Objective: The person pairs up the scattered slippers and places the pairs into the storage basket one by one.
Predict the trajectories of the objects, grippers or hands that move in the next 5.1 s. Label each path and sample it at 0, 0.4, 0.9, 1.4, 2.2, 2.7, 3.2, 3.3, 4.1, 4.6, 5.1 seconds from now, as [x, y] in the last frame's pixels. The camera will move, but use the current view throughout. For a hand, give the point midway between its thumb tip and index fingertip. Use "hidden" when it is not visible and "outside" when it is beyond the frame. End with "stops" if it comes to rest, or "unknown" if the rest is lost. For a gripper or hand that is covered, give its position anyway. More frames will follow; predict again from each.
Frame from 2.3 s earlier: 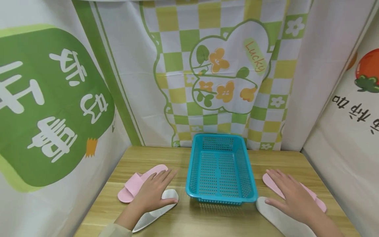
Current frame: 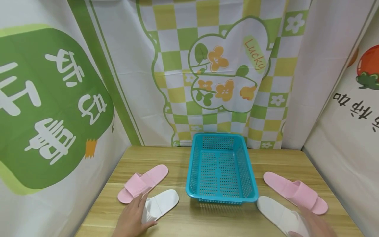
white slipper: [154, 208] [154, 208] [154, 208] [154, 208] [154, 209] [154, 209] [153, 206] [153, 204] [155, 194] [156, 190] [159, 185]
white slipper: [284, 218] [284, 218] [284, 218] [284, 218] [285, 218] [285, 218] [288, 212] [288, 210] [292, 199] [291, 193] [289, 187]
left hand: [148, 205] [144, 209] [142, 210] [142, 209] [142, 209] [142, 209] [141, 205] [141, 204] [141, 193] [143, 188] [145, 184]
right hand: [283, 216] [280, 219] [281, 222] [282, 221] [284, 221] [284, 222] [282, 215] [283, 214] [293, 206] [290, 196] [291, 191]

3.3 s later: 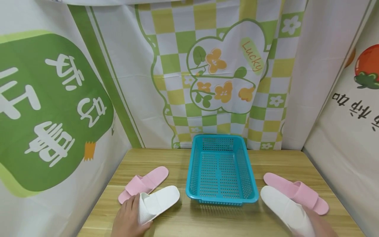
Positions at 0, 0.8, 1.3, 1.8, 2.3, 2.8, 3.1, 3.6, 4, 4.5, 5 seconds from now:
white slipper: [153, 205] [154, 195] [156, 190] [158, 185] [162, 180] [171, 178] [176, 177] [184, 178] [186, 178] [191, 178] [193, 178]
white slipper: [288, 211] [292, 199] [290, 193] [288, 187] [284, 180] [278, 176] [275, 175] [269, 173] [262, 172] [251, 174] [245, 175]
left hand: [141, 205] [141, 194] [144, 190] [146, 185] [149, 180] [158, 177] [163, 177] [170, 176] [173, 176] [177, 176] [179, 177]
right hand: [283, 215] [293, 206] [290, 197] [290, 191] [287, 184] [281, 181] [278, 179] [272, 178] [265, 178] [255, 178] [248, 179]

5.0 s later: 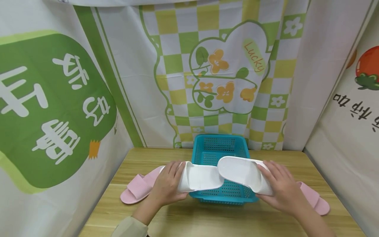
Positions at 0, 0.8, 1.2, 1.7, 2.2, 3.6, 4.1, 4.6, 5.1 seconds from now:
white slipper: [195, 177] [199, 176] [200, 177] [201, 178] [204, 178] [209, 180] stops
white slipper: [247, 174] [239, 176] [234, 177] [232, 178] [230, 180] [227, 181] stops
left hand: [181, 175] [187, 175] [191, 175] [196, 176] [200, 177] [208, 179] stops
right hand: [250, 178] [240, 180] [237, 181] [233, 182] [229, 182] [221, 183] stops

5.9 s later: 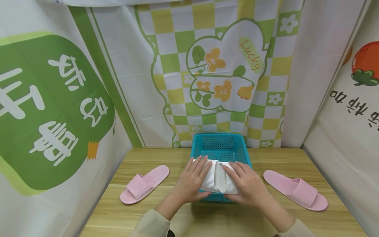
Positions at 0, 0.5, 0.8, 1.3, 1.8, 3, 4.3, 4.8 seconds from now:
white slipper: [210, 176] [211, 170] [213, 163] [217, 152] [218, 148] [221, 152] [222, 161] [222, 161]
white slipper: [226, 178] [227, 176] [229, 172] [230, 164] [228, 160] [229, 162] [232, 172] [232, 172]
left hand: [206, 176] [202, 175] [199, 175] [196, 177] [194, 178] [193, 181] stops
right hand: [218, 180] [221, 176] [222, 172] [223, 162] [223, 158] [220, 158] [220, 163] [220, 163]

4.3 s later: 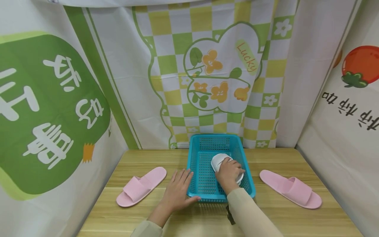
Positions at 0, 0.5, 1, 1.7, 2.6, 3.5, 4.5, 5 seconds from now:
right hand: [217, 163] [217, 163] [219, 164] [218, 169] [218, 169] [217, 167] [219, 155] [231, 154]

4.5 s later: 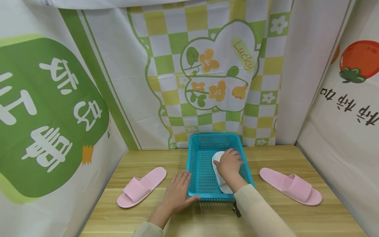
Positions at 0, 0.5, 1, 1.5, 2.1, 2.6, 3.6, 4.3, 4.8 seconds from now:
left hand: [190, 183] [190, 183] [190, 183] [190, 183] [187, 182] [173, 178] [147, 180] [139, 182] [138, 183]
right hand: [218, 154] [230, 152] [243, 159] [256, 161] [273, 167] [281, 173] [281, 185] stops

